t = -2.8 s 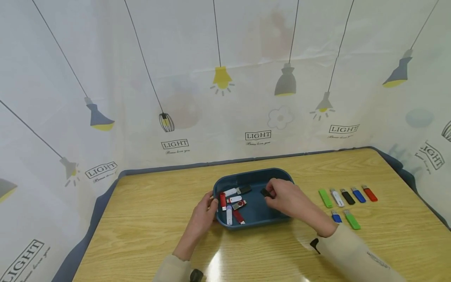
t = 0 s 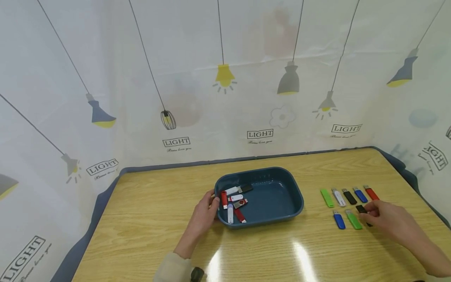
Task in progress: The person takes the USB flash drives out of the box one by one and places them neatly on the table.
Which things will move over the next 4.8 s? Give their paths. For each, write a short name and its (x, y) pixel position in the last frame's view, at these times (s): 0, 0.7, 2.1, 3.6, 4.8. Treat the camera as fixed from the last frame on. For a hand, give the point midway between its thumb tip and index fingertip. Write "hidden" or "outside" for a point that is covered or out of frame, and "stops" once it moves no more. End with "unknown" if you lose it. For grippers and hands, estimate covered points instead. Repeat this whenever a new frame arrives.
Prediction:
right hand: (356, 211) (355, 214) (297, 189) (238, 215) (237, 215)

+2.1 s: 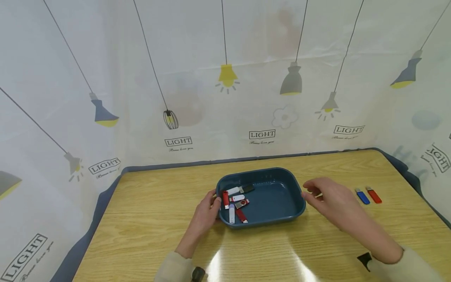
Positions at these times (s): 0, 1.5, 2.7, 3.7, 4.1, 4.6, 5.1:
dark red USB flash drive: (241, 215) hidden (239, 214) (250, 206) (260, 204) (276, 202) (302, 199)
right hand: (299, 190) (240, 215) (238, 215) (245, 207) (254, 205) (271, 203) (295, 198)

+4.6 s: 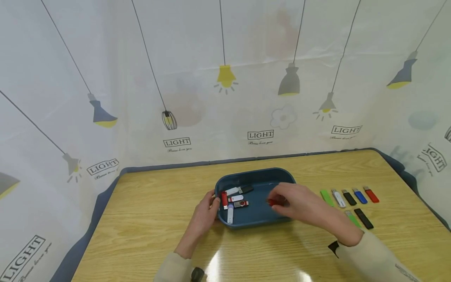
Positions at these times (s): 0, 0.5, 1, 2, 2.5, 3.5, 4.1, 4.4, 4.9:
dark red USB flash drive: (275, 202) (300, 198) (328, 197) (371, 205) (372, 210) hidden (375, 217) stops
right hand: (270, 203) (293, 198) (319, 198) (359, 205) (362, 209) unknown

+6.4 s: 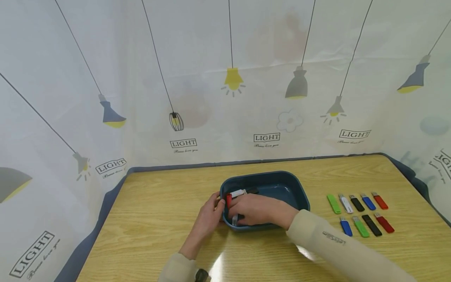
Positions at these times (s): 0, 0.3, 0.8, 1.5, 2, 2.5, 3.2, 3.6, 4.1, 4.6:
white and purple USB flash drive: (235, 219) (236, 218) (244, 219) (248, 217) (247, 216) (250, 210) (283, 206) (303, 205) (328, 204) (360, 198)
right hand: (234, 219) (235, 218) (241, 216) (244, 215) (245, 214) (249, 208) (279, 206) (298, 205) (320, 202) (351, 197)

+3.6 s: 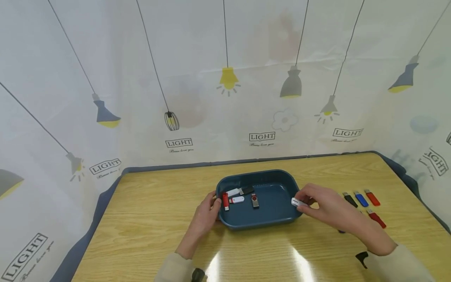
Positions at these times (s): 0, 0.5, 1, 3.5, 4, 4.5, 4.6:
white and purple USB flash drive: (298, 203) (322, 201) (353, 195) (387, 218) stops
right hand: (293, 202) (315, 199) (344, 195) (383, 206) (356, 191) (302, 186) (292, 186)

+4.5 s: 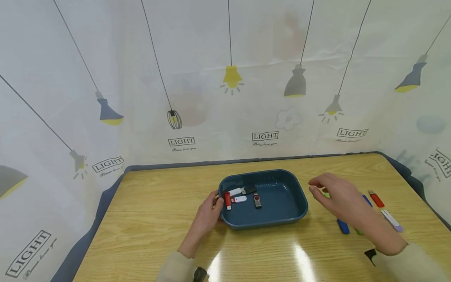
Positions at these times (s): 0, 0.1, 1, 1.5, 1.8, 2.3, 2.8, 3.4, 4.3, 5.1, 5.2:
red and silver swivel USB drive: (257, 201) (257, 201) (257, 200) (256, 197) (256, 197) (254, 196) (255, 194) (262, 187) (295, 191) (341, 211) (344, 215)
right hand: (306, 187) (295, 186) (260, 192) (257, 196) (255, 199) (256, 199) (258, 196) (261, 189) (291, 195) (334, 213) (337, 217)

